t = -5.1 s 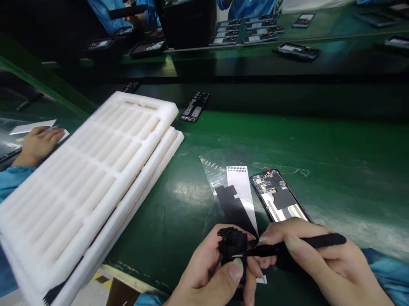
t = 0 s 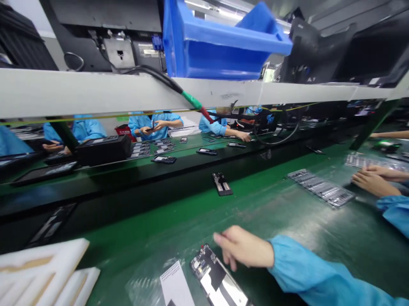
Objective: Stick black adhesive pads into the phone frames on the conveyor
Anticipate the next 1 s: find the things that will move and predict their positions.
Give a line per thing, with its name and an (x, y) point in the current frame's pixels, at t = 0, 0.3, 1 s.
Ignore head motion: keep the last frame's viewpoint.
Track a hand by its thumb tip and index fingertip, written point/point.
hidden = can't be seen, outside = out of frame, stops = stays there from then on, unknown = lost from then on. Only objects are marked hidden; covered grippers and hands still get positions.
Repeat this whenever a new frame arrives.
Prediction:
black tweezers: hidden (197, 238) (180, 266)
right hand: (214, 235)/(227, 262) (189, 224)/(190, 247) (174, 263)/(177, 286)

